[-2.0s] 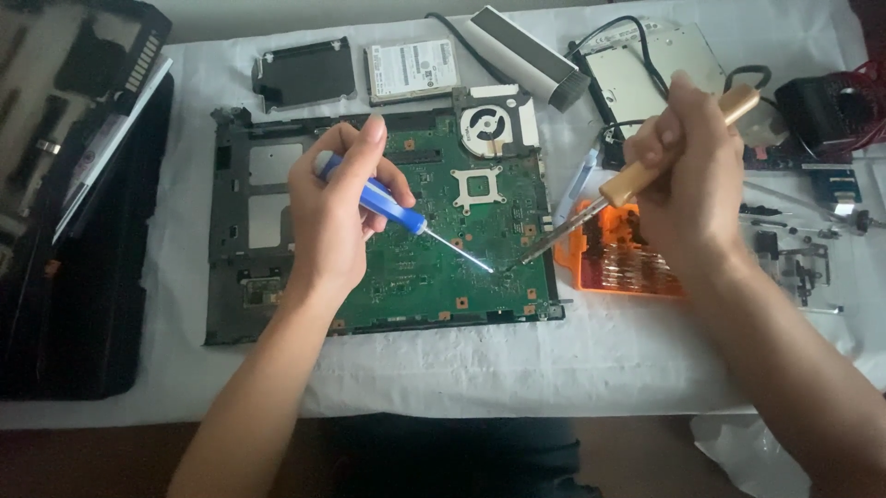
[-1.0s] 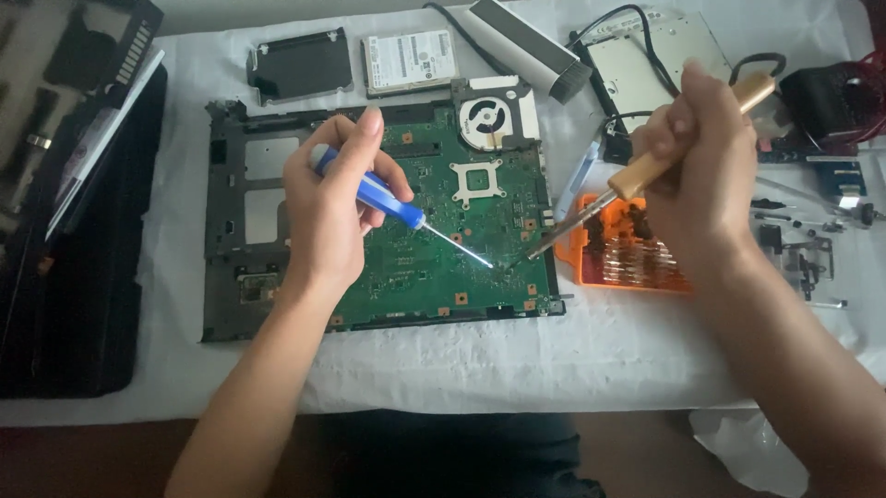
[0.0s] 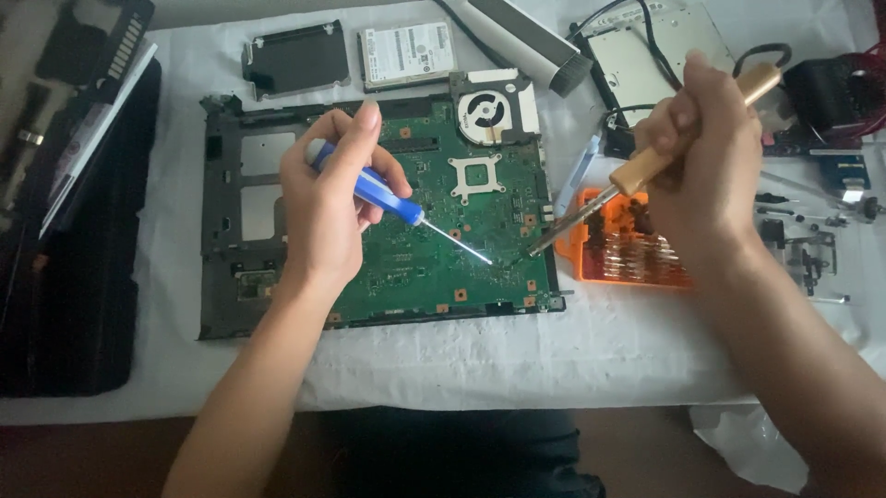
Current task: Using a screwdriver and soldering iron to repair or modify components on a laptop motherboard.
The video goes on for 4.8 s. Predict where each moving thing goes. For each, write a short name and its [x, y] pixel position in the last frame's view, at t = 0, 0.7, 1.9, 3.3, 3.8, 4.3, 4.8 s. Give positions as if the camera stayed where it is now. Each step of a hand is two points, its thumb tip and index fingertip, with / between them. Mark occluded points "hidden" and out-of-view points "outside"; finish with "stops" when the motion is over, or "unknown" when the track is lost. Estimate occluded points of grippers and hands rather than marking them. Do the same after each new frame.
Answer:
right hand: [687, 61]/[694, 120] [683, 66]/[687, 129] [680, 69]/[680, 130] [678, 67]/[678, 128] [674, 66]/[684, 120] [675, 63]/[685, 122] [664, 69]/[678, 110]

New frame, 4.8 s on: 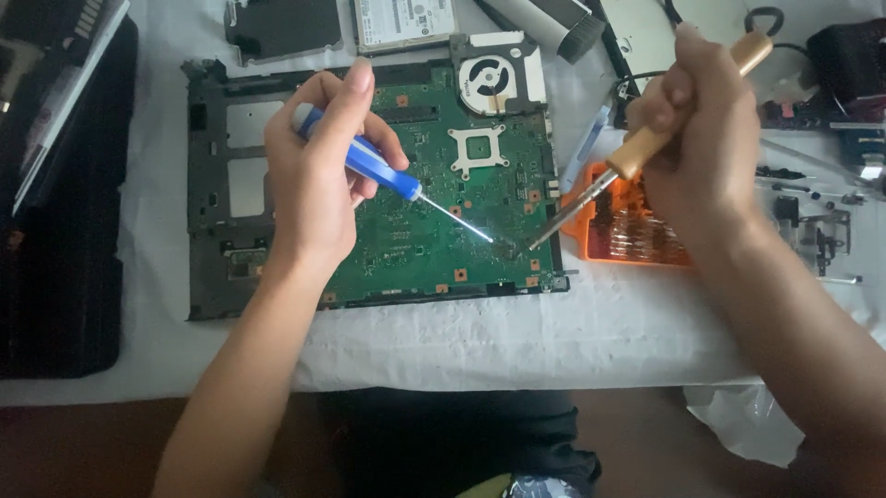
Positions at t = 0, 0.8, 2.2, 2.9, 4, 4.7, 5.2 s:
blue-handled screwdriver: [395, 178] [393, 178] [396, 176] [396, 175] [377, 166] [396, 182] [396, 181]
left hand: [364, 74]/[357, 138] [362, 73]/[352, 136] [365, 76]/[362, 135] [363, 69]/[358, 133] [311, 51]/[337, 131] [373, 69]/[373, 138] [371, 69]/[375, 135]
right hand: [684, 35]/[697, 82] [700, 28]/[700, 95] [705, 36]/[706, 98] [701, 23]/[697, 94] [700, 38]/[684, 107] [709, 24]/[687, 89] [710, 28]/[686, 89]

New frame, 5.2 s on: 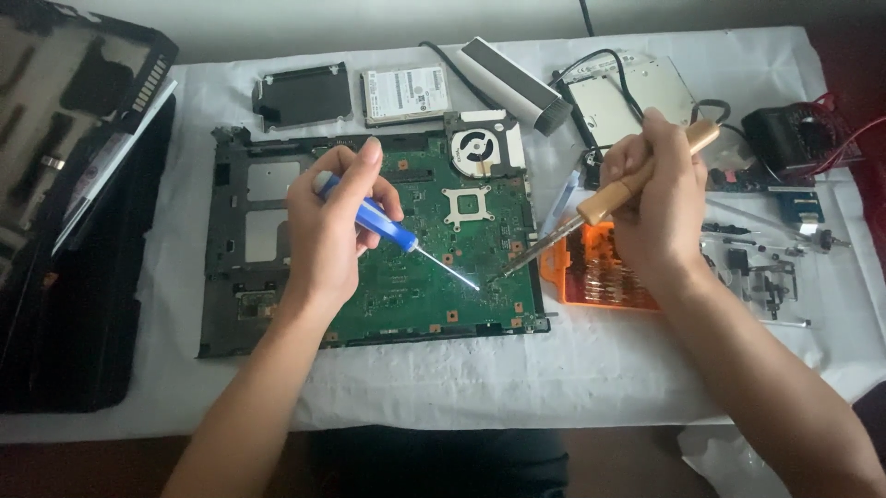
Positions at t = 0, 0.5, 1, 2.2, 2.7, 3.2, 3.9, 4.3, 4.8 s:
left hand: [377, 144]/[378, 194] [376, 143]/[377, 194] [378, 143]/[381, 192] [376, 144]/[377, 194] [375, 142]/[375, 192] [375, 143]/[375, 193] [378, 144]/[377, 195] [375, 144]/[375, 195] [372, 149]/[361, 201]
right hand: [652, 114]/[636, 160] [658, 111]/[644, 159] [651, 114]/[635, 161] [657, 111]/[643, 156] [650, 115]/[643, 159] [655, 115]/[647, 160] [655, 115]/[648, 160] [655, 118]/[645, 163] [651, 120]/[654, 171]

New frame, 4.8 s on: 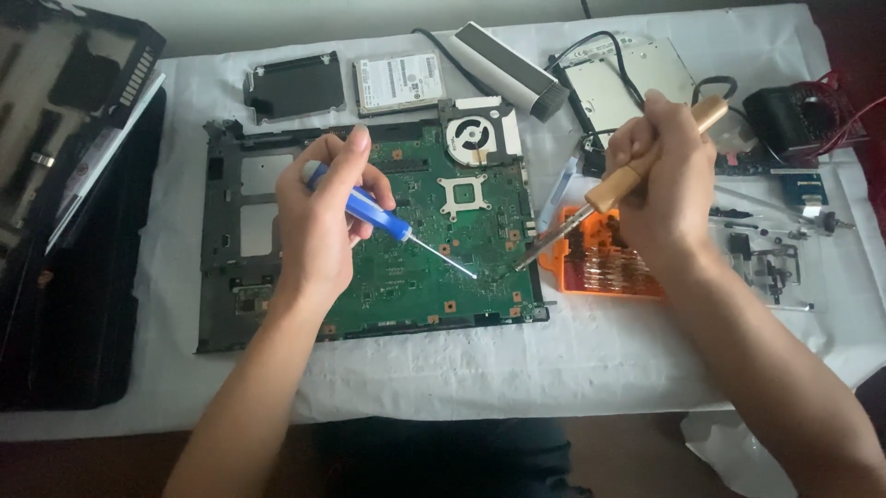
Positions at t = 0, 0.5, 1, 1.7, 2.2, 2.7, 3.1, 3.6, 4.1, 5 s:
right hand: [648, 100]/[651, 152] [656, 97]/[654, 153] [637, 105]/[639, 161] [642, 106]/[639, 159] [643, 105]/[637, 162] [642, 104]/[631, 155] [642, 105]/[629, 156] [646, 105]/[633, 156] [641, 105]/[639, 163] [647, 104]/[644, 159]

